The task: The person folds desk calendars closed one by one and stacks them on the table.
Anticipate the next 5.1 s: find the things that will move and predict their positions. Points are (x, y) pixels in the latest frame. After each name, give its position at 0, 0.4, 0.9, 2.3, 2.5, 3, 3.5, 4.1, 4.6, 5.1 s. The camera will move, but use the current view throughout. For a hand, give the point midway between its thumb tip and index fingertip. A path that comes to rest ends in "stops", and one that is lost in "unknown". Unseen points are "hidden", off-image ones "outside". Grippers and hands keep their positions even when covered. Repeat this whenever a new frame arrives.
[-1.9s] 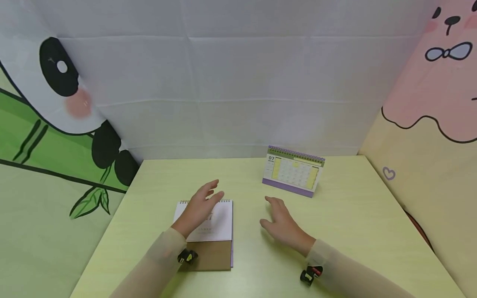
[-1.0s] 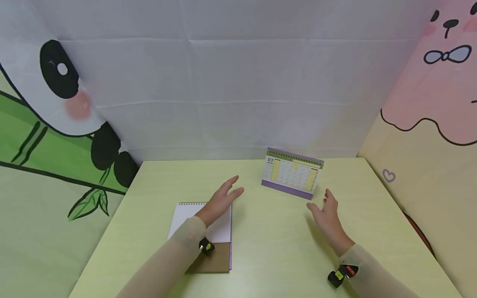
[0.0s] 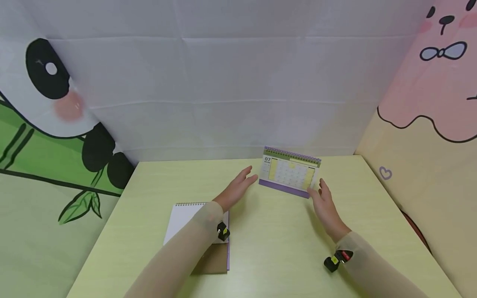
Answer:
right hand: (309, 181) (310, 177) (311, 170) unknown

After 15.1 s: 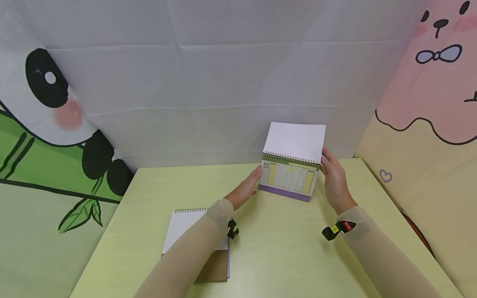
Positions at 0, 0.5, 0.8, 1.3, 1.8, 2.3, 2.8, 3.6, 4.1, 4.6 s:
right hand: (316, 150) (316, 151) (315, 151) (315, 151) (316, 153) (316, 155) (316, 157) (318, 160) (319, 161) (320, 165)

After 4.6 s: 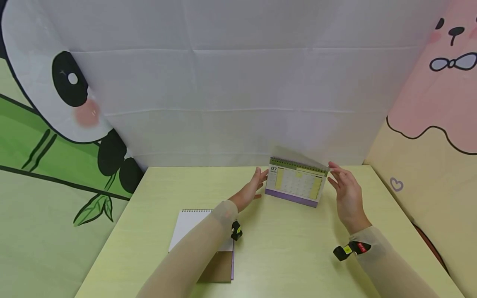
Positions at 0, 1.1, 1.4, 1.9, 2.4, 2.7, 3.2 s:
right hand: (328, 170) (320, 169) (314, 172) (310, 175) stops

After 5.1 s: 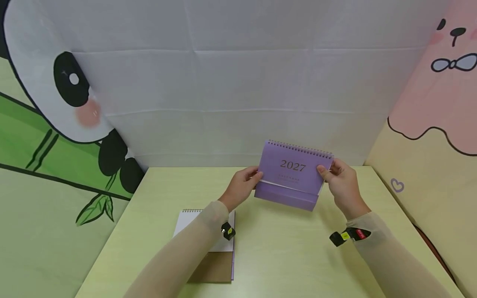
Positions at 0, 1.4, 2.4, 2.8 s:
left hand: (258, 171) (257, 182) (259, 186) unknown

